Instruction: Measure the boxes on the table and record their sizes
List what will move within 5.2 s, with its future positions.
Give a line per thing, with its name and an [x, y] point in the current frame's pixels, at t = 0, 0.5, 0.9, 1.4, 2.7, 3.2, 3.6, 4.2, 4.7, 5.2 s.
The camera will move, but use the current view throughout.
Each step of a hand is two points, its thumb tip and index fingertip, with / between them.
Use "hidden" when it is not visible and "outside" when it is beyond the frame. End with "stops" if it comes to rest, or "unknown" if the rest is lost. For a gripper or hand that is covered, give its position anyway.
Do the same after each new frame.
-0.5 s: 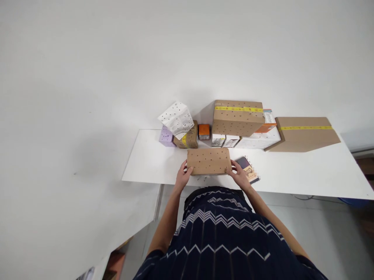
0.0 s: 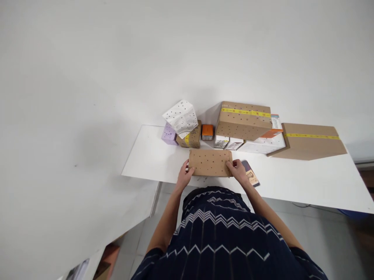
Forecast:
black pen: hidden hidden hidden [242, 170] [242, 155] [239, 149] [240, 149] [237, 156] [229, 173] [229, 173]
left hand: [194, 167]/[189, 160] [193, 167]/[188, 160] [191, 167]/[183, 159] [200, 171]/[197, 161] [221, 176]/[222, 160] stops
right hand: [228, 162]/[231, 164] [232, 162]/[231, 165] [229, 173]/[228, 172] [234, 176]/[235, 178] [226, 157]/[226, 158] [226, 158]/[224, 159] [226, 158]/[224, 159] [232, 168]/[232, 170] [241, 173]/[247, 168] [241, 175]/[247, 170]

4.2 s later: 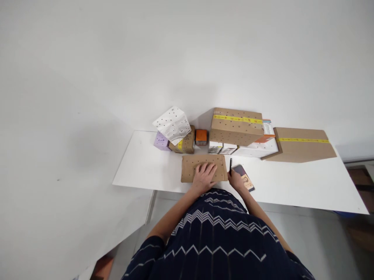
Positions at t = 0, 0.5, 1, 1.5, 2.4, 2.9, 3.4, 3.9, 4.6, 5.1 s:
brown dotted cardboard box with BOPP print: [204, 167] [204, 167] [204, 167] [204, 167] [204, 167] [204, 167] [204, 167] [202, 171] [156, 185] [126, 154]
black pen: [230, 166] [221, 181] stops
smartphone with picture case: [244, 178] [240, 174] [240, 179] [237, 177] [221, 178] [221, 177] [223, 175] [249, 171] [246, 178] [248, 181]
left hand: [217, 181]/[217, 166] [217, 182]/[217, 167] [217, 182]/[217, 166] [217, 180]/[217, 165] [213, 179]/[216, 169] [213, 180]/[216, 170] [214, 180]/[216, 169] [214, 185]/[216, 162] [165, 187]/[154, 169] [140, 152]/[127, 142]
right hand: [228, 173]/[228, 175] [236, 177]/[242, 172] [237, 180]/[243, 174] [245, 170]/[228, 170] [226, 168]/[211, 169] [226, 168]/[212, 169] [229, 167]/[215, 167] [245, 175]/[249, 171] [243, 176]/[248, 171] [239, 178]/[240, 174]

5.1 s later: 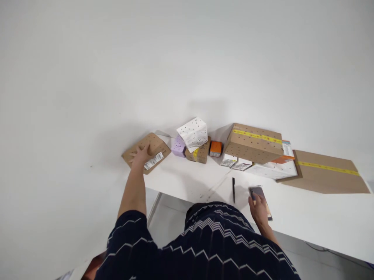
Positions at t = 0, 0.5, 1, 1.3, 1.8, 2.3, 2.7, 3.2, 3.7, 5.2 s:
brown dotted cardboard box with BOPP print: [147, 153] [145, 145] stops
white dotted Super Meal carton: [193, 134] [193, 134] [193, 134] [193, 135] [212, 167] [216, 180] [218, 180] [219, 182] [217, 178] [217, 178]
left hand: [157, 154]/[148, 143] [151, 147]/[147, 143] [174, 147]/[164, 132] [195, 142]/[181, 130] [207, 179]/[196, 163] [212, 191]/[204, 172] [217, 191]/[216, 171] [210, 191]/[205, 172] [207, 187]/[205, 173] [202, 172]/[203, 172]
right hand: [250, 197]/[252, 193] [245, 201]/[246, 198] [241, 197]/[241, 194] [240, 195]/[240, 192] [237, 190]/[235, 186] [233, 192]/[231, 188] [231, 193]/[229, 188] [235, 183]/[232, 182] [233, 188]/[230, 178] [234, 181]/[231, 180]

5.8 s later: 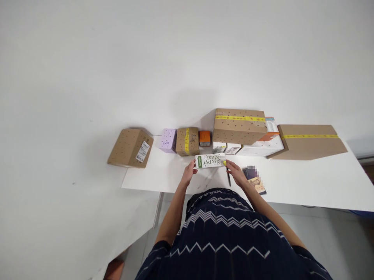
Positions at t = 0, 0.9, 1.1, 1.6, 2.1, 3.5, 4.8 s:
black pen: [229, 177] [228, 172] [231, 172] [242, 163] [231, 160] [229, 159] [229, 172]
left hand: [192, 160]/[196, 159] [213, 171]/[213, 164] [215, 172]/[217, 163] stops
right hand: [226, 163]/[224, 160] [228, 177]/[230, 177] [231, 176]/[232, 178] [232, 157]/[230, 156] [222, 157]/[222, 158] [221, 157]/[221, 157] [232, 177]/[234, 177]

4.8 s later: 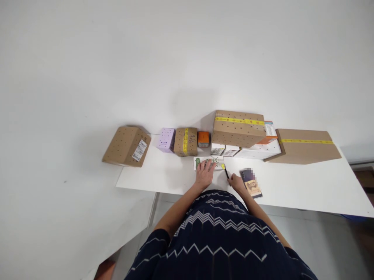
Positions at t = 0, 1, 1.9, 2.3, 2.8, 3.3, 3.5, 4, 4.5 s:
smartphone with picture case: [251, 184] [246, 183] [219, 175] [220, 175] [220, 175] [220, 175] [220, 175] [238, 173] [251, 180]
left hand: [213, 173]/[216, 163] [212, 173]/[215, 163] [213, 172]/[214, 164] [211, 172]/[214, 164] [212, 173]/[214, 164] [211, 172]/[213, 164] [211, 172]/[213, 164] [213, 174]/[216, 163] [207, 172]/[207, 159]
right hand: [229, 179]/[231, 179] [246, 179]/[242, 182] [224, 167]/[210, 169] [225, 167]/[211, 169] [225, 167]/[211, 169] [225, 167]/[211, 168] [226, 167]/[212, 168] [243, 168]/[234, 165] [248, 181]/[256, 177]

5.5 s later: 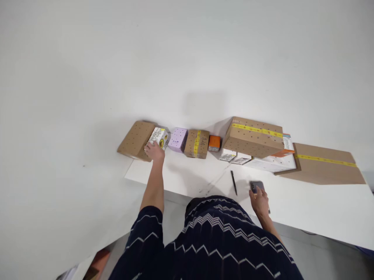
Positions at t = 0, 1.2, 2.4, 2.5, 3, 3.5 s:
black pen: [234, 183] [234, 180] [246, 185] [246, 187] [244, 182] [247, 180]
small purple dotted box: [178, 139] [215, 181] [224, 172] [224, 174] [223, 176] [226, 174]
left hand: [161, 146]/[157, 141] [203, 190]/[210, 176] [210, 166]/[211, 166] [210, 168]/[210, 167] [210, 164]/[213, 169] [210, 163]/[211, 162]
right hand: [251, 191]/[255, 186] [235, 185]/[236, 185] [237, 185]/[232, 177] [237, 188]/[231, 180] [237, 182]/[233, 177] [240, 179]/[236, 173]

